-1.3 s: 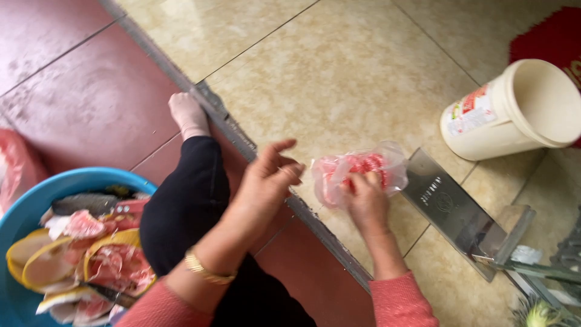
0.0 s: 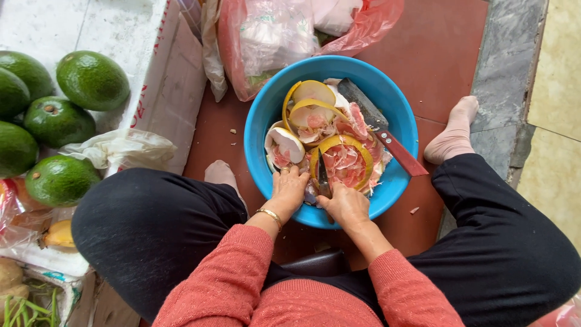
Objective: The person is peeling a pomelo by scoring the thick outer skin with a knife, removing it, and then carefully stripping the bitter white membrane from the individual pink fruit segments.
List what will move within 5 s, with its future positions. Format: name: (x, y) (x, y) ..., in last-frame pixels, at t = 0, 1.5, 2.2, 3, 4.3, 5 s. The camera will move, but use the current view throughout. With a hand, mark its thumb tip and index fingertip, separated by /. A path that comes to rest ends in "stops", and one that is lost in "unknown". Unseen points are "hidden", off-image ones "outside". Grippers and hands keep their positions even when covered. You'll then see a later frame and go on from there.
pink pomelo segment: (282, 160) (287, 122) (279, 124) (296, 144) (280, 147) (268, 105)
small knife with brown handle: (323, 177) (342, 183) (378, 171) (359, 183) (387, 180) (380, 174)
coiled yellow pomelo rind strip: (341, 164) (341, 164) (341, 164) (334, 170) (320, 188) (320, 188)
left hand: (300, 194)/(304, 179) (295, 121)/(270, 100) (282, 117)/(269, 110) (302, 134)/(291, 132) (287, 139)/(276, 132) (251, 81)/(266, 80)
right hand: (314, 197)/(335, 198) (344, 191)/(340, 186) (394, 195)/(387, 174) (363, 205)/(355, 184) (399, 203)/(392, 181) (383, 198)/(384, 179)

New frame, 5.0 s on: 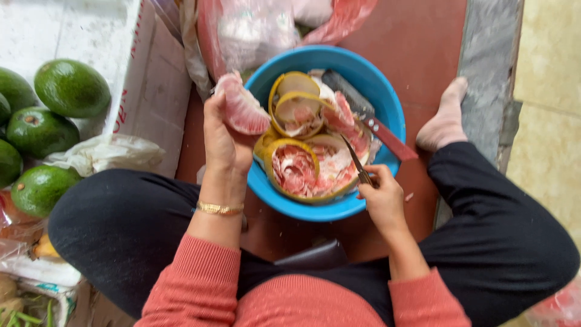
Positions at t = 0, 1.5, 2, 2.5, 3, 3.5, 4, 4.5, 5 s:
pink pomelo segment: (241, 106) (256, 125) (259, 125) (281, 132) (283, 134) (285, 136) (291, 140) (292, 142) (296, 142)
small knife with brown handle: (359, 165) (372, 155) (350, 164) (330, 172) (299, 174) (297, 173) (296, 160) (301, 157) (310, 156)
left hand: (220, 83)/(236, 82) (236, 99)/(252, 100) (243, 104)/(264, 98) (265, 115)/(288, 113) (269, 117)/(290, 115) (269, 116)/(290, 115) (280, 119)/(298, 119) (278, 120)/(297, 118) (282, 122)/(302, 120)
right hand: (363, 189)/(363, 171) (351, 175)/(348, 163) (365, 197)/(361, 143) (327, 167)/(328, 129) (300, 190)/(300, 154) (299, 191)/(299, 153) (296, 178)/(300, 140) (302, 175)/(307, 135) (314, 173)/(322, 130)

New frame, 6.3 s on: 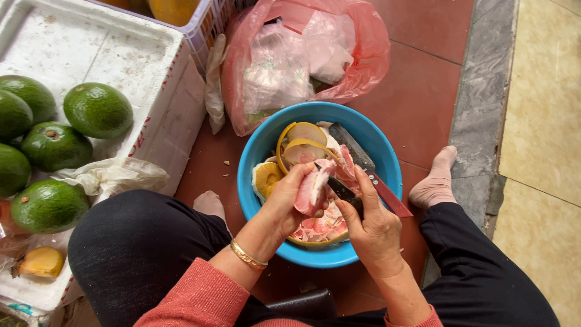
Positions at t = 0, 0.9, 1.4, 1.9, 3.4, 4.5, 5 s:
pink pomelo segment: (313, 188) (319, 200) (313, 200) (312, 185) (324, 197) (325, 200) (336, 192)
small knife with brown handle: (343, 192) (348, 194) (349, 231) (341, 216) (358, 237) stops
left hand: (307, 165)/(325, 172) (323, 176)/(327, 182) (310, 168)/(326, 184) (304, 161)/(319, 163) (324, 176)/(332, 172) (324, 171)/(324, 177) (349, 204)/(338, 176)
right hand: (341, 204)/(360, 169) (355, 191)/(344, 184) (343, 201)/(340, 203) (336, 220)/(350, 200) (342, 198)/(337, 191) (343, 190)/(351, 181) (352, 194)/(355, 191)

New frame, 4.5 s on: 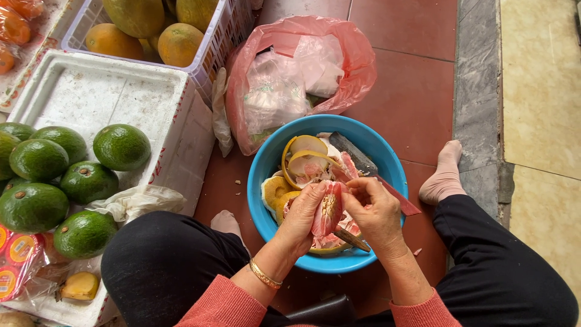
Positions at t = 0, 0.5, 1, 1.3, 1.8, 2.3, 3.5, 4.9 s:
pink pomelo segment: (328, 209) (336, 199) (335, 211) (327, 204) (318, 191) (285, 169) (309, 168) (317, 181)
left hand: (322, 181)/(326, 188) (349, 210)/(337, 184) (343, 213)/(337, 186) (333, 198)/(326, 175) (325, 183)/(319, 162) (292, 161)/(281, 152) (318, 170)/(299, 152) (306, 168)/(303, 157)
right hand: (343, 197)/(348, 188) (350, 200)/(353, 196) (354, 192)/(356, 195) (353, 193)/(355, 197) (373, 192)/(361, 164) (348, 214)/(351, 214) (329, 196)/(327, 197) (355, 213)/(347, 204)

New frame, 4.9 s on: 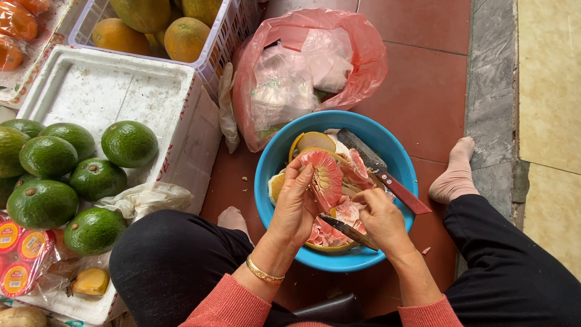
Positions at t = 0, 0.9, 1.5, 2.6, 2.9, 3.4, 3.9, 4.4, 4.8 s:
pink pomelo segment: (322, 180) (328, 185) (330, 187) (335, 192) (336, 195) (337, 194) (340, 197) (335, 192) (332, 187)
left hand: (311, 166)/(308, 155) (331, 200)/(318, 163) (336, 206)/(324, 164) (338, 215)/(331, 172) (337, 216)/(330, 174) (336, 214)/(331, 173) (341, 216)/(336, 176) (340, 214)/(335, 173) (336, 207)/(324, 168)
right hand: (361, 212)/(352, 203) (340, 204)/(343, 193) (340, 201)/(344, 193) (346, 195)/(349, 193) (347, 195)/(349, 194) (359, 196)/(355, 193) (354, 199)/(356, 196) (350, 199)/(351, 195) (345, 200)/(351, 193)

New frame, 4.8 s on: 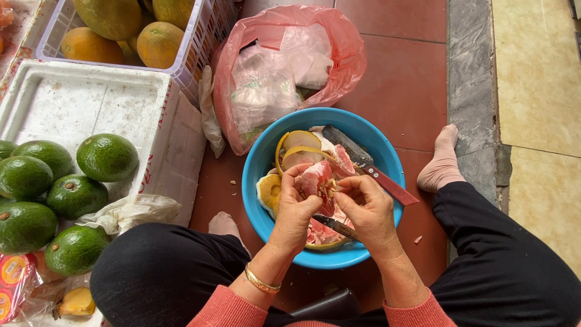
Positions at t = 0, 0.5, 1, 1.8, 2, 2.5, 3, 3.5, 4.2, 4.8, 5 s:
left hand: (323, 204)/(308, 165) (325, 206)/(312, 168) (323, 202)/(308, 164) (319, 196)/(299, 166) (317, 195)/(301, 168) (328, 202)/(310, 163) (328, 203)/(308, 165) (328, 205)/(311, 166) (328, 207)/(311, 171) (328, 210)/(314, 174) (326, 211)/(314, 176)
right hand: (332, 196)/(337, 188) (341, 193)/(345, 181) (337, 203)/(335, 200) (354, 204)/(348, 206) (364, 214)/(354, 204) (335, 203)/(335, 201) (333, 203)/(339, 194) (343, 209)/(345, 196) (338, 201)/(344, 191) (334, 205)/(336, 186) (335, 200)/(339, 187)

